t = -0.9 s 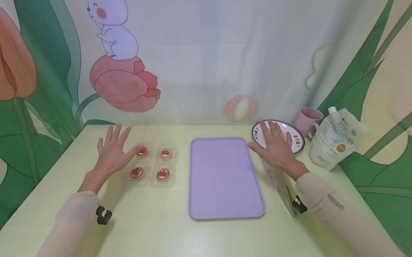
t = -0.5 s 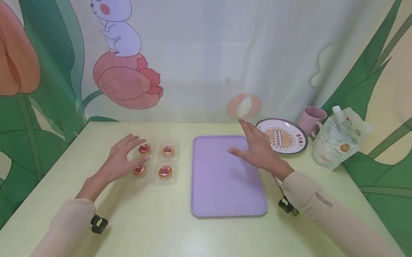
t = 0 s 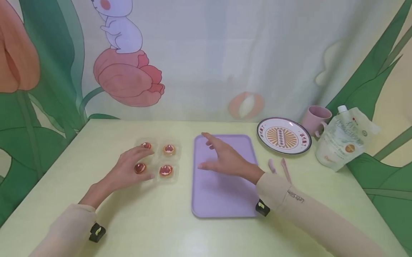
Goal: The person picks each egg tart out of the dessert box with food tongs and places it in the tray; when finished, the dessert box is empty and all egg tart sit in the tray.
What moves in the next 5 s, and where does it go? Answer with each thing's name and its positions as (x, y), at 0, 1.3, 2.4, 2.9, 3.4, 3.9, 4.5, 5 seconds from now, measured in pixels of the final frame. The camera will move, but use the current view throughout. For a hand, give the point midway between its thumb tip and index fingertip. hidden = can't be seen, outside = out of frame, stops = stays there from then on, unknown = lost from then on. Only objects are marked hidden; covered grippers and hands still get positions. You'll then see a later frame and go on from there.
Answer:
left hand: (159, 161) (164, 168) (166, 167) (167, 167) stops
right hand: (201, 148) (171, 167) (170, 167) (170, 166) (170, 166) (169, 164) stops

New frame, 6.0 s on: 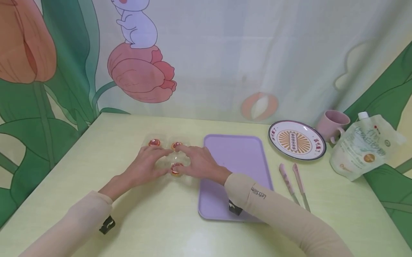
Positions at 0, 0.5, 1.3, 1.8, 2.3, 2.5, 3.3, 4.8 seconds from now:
clear plastic dome lid: (175, 159) (176, 149) (178, 144) (176, 144) (170, 160) (168, 173) (171, 192) (168, 194)
left hand: (174, 158) (178, 149) (176, 139) (170, 136) (168, 153) (168, 161) (169, 179) (147, 158)
right hand: (177, 156) (181, 146) (185, 141) (186, 139) (178, 157) (177, 169) (180, 189) (176, 168)

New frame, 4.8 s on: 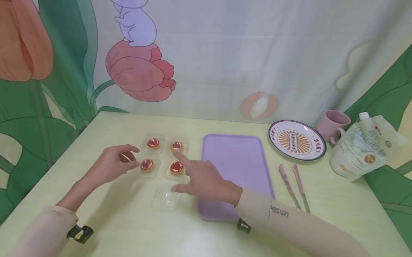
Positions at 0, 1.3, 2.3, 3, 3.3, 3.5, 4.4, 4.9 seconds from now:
clear plastic dome lid: (147, 165) (147, 164) (146, 164) (146, 164) (146, 164) (146, 163) (145, 160) (141, 151)
left hand: (146, 158) (148, 163) (148, 162) (147, 162) (147, 161) (147, 161) (146, 161) (142, 148)
right hand: (175, 168) (151, 162) (152, 164) (151, 162) (149, 161) (148, 160) (149, 158) (147, 151)

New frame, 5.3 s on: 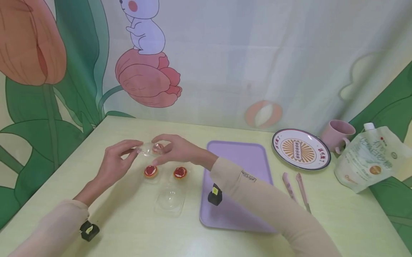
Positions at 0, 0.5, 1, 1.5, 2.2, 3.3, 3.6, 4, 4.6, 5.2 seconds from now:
clear plastic dome lid: (147, 150) (149, 150) (150, 150) (148, 148) (144, 162) (133, 193) (133, 194) (133, 195) (135, 197) (135, 197)
left hand: (146, 146) (147, 145) (150, 146) (146, 144) (140, 153) (133, 183) (134, 184) (134, 184) (126, 176) (150, 149)
right hand: (156, 150) (157, 149) (161, 147) (160, 142) (155, 153) (146, 184) (148, 184) (148, 184) (162, 171) (189, 146)

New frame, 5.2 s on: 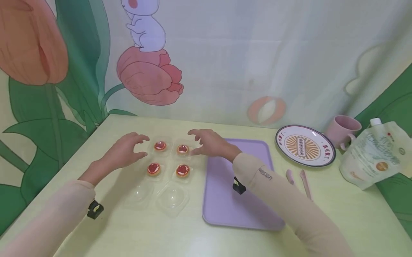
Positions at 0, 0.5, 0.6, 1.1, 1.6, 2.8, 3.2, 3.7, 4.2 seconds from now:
clear plastic dome lid: (183, 149) (183, 149) (183, 149) (183, 149) (184, 148) (185, 147) (186, 147) (186, 144) (187, 137)
left hand: (153, 147) (177, 149) (178, 149) (182, 148) (184, 149) (187, 147) (186, 147) (184, 145) (185, 135)

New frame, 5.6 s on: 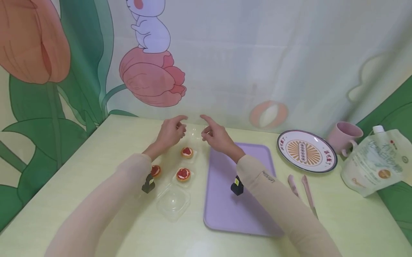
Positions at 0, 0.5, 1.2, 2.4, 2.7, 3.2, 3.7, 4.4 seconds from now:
left hand: (189, 122) (191, 118) (196, 125) (188, 126) (174, 124) (156, 140) (158, 147) (162, 147)
right hand: (201, 125) (206, 124) (209, 128) (210, 126) (199, 124) (177, 136) (169, 146) (167, 146)

